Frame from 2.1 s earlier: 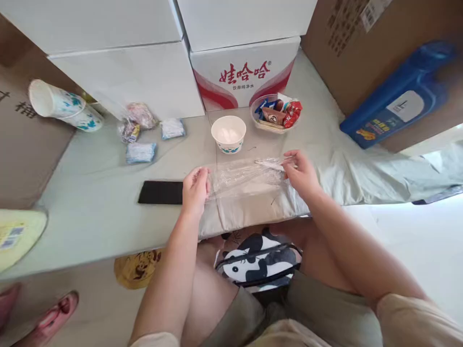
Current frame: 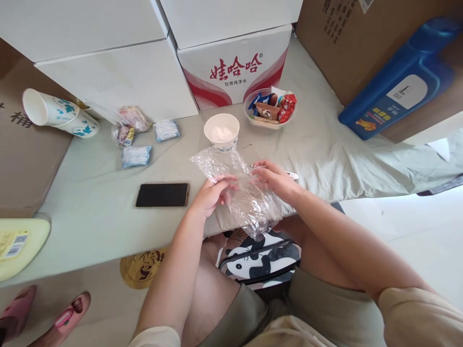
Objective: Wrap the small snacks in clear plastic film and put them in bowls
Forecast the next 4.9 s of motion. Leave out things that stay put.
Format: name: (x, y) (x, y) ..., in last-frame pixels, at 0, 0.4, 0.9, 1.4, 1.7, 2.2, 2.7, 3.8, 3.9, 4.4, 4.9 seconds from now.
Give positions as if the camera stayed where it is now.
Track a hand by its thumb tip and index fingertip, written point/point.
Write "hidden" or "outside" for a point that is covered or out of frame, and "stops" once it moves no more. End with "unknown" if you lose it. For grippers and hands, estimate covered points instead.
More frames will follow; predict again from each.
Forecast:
clear plastic film: (239, 191) (241, 190) (246, 192) (248, 191) (246, 188) (246, 194) (243, 189) (240, 184) (239, 182) (242, 167) (202, 164)
left hand: (233, 183)/(237, 180) (233, 191)/(241, 187) (237, 188)/(239, 180) (223, 179)/(228, 180) (229, 177)/(230, 184) (235, 184)/(230, 173) (236, 184)/(232, 172) (228, 179)/(225, 183) (230, 180)/(227, 180) (248, 171)/(242, 161) (206, 162)/(193, 163)
right hand: (252, 170)/(255, 168) (248, 169)/(245, 176) (245, 176)/(251, 176) (256, 177)/(260, 175) (262, 160)/(256, 160) (253, 176)/(253, 161) (253, 174)/(254, 160) (262, 158)/(255, 177) (267, 156)/(255, 177) (252, 178)/(247, 174) (247, 172)/(241, 170)

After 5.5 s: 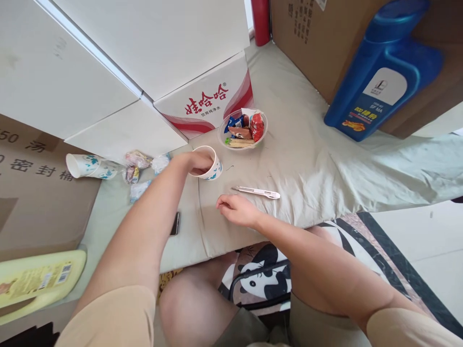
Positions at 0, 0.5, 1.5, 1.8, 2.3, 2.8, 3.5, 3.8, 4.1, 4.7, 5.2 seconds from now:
clear plastic film: (138, 190) (138, 190) (229, 188) (223, 184) (213, 190) (215, 187) (212, 186) (219, 191) (220, 190) (226, 195) (227, 202)
light blue snack packet: (138, 190) (138, 190) (229, 188) (223, 184) (213, 190) (215, 187) (212, 186) (219, 191) (220, 190) (226, 195) (228, 202)
white utility knife: (258, 192) (258, 192) (258, 192) (248, 192) (234, 193) (201, 215) (221, 199) (221, 199) (212, 205) (199, 212) (189, 230)
right hand: (224, 209)/(216, 212) (226, 213)/(221, 217) (226, 196)/(229, 189) (232, 192)/(231, 185) (248, 195)/(247, 193) (224, 212)/(227, 204) (245, 192)/(246, 189) (248, 189)/(248, 186) (245, 192)/(244, 189) (244, 195)/(242, 195) (237, 202)/(236, 200)

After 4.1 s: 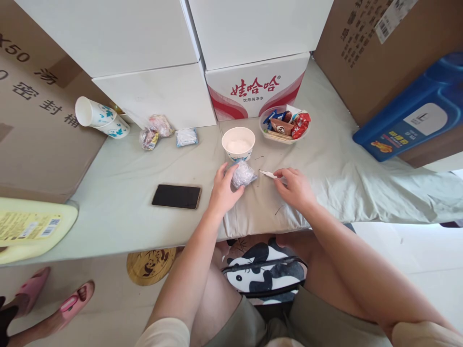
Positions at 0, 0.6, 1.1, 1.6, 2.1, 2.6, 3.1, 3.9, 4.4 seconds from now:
clear plastic film: (244, 174) (250, 181) (253, 186) (245, 180) (245, 185) (249, 187) (252, 181) (249, 194) (252, 195)
light blue snack packet: (244, 174) (250, 181) (253, 187) (254, 188) (255, 191) (253, 190) (253, 182) (254, 194) (251, 193)
white utility knife: (271, 175) (271, 175) (280, 180) stops
left hand: (242, 186)/(239, 168) (244, 185)/(245, 180) (239, 181)/(241, 182) (230, 177)/(230, 180) (226, 170)/(228, 167) (236, 180)/(235, 179) (226, 180)/(227, 175) (215, 188)/(216, 193) (242, 199)/(244, 185)
right hand: (276, 179)/(273, 177) (276, 181)/(272, 182) (268, 186)/(265, 185) (263, 196)/(256, 186) (264, 195)/(253, 182) (267, 192)/(265, 192) (291, 176)/(282, 177) (279, 193)/(275, 196) (273, 199)/(269, 194)

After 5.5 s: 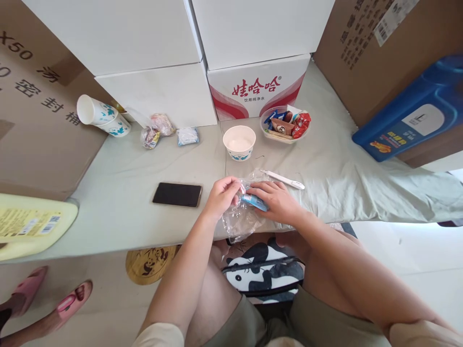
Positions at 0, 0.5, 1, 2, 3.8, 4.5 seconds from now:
clear plastic film: (242, 210) (241, 202) (243, 202) (236, 208) (244, 193) (240, 184)
light blue snack packet: (254, 201) (305, 158) (277, 110) (268, 122) stops
left hand: (241, 182)/(239, 189) (223, 176)/(224, 185) (227, 175)/(227, 184) (228, 183)/(230, 183) (209, 186)/(204, 199) (201, 182)/(199, 197)
right hand: (255, 206)/(245, 192) (304, 162)/(306, 156) (272, 107)/(279, 90) (256, 213)/(248, 207) (284, 185)/(278, 185) (266, 200)/(262, 202)

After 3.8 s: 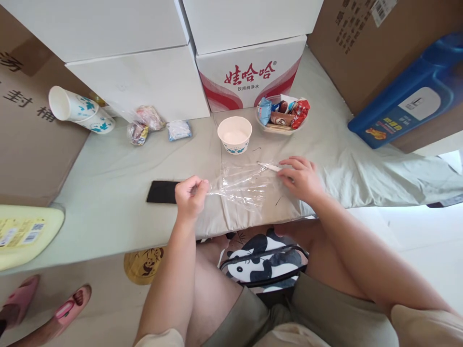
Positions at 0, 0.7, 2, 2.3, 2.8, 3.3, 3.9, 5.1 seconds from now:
clear plastic film: (242, 187) (238, 178) (245, 181) (253, 176) (256, 168) (249, 185) (250, 187) (254, 198)
left hand: (205, 182)/(201, 196) (197, 178)/(196, 194) (218, 186)/(214, 183) (219, 184)/(212, 176) (231, 186)/(224, 167) (226, 202)/(227, 196) (218, 177)/(216, 182) (227, 197)/(230, 182)
right hand: (282, 177)/(276, 178) (266, 192)/(262, 195) (276, 176)/(276, 189) (299, 161)/(293, 172) (300, 158)/(296, 169) (293, 160)/(292, 175) (286, 170)/(284, 170) (287, 180)/(277, 164)

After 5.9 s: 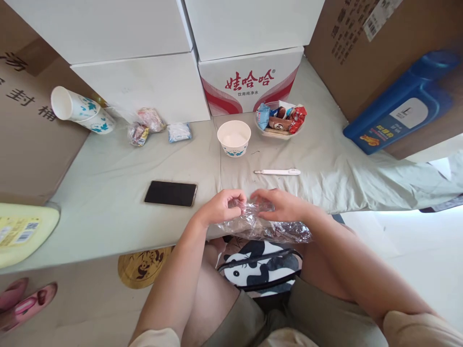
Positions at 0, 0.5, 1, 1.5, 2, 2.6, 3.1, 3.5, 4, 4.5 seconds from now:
clear plastic film: (259, 222) (257, 186) (254, 189) (248, 199) (248, 190) (249, 187) (248, 198) (248, 191) (251, 186) (247, 193)
left hand: (241, 212)/(240, 209) (253, 191)/(255, 184) (232, 185)/(230, 185) (238, 185)/(235, 190) (242, 188)/(239, 185) (236, 186)/(234, 181) (236, 187)/(234, 187) (235, 193)/(233, 180) (246, 193)/(242, 184) (245, 188)/(245, 189)
right hand: (261, 214)/(256, 209) (258, 181)/(260, 187) (265, 183)/(266, 187) (255, 195)/(258, 192) (255, 190)/(256, 181) (262, 183)/(263, 180) (269, 177)/(266, 194) (257, 190)/(263, 180) (255, 194)/(264, 191) (255, 191)/(257, 179)

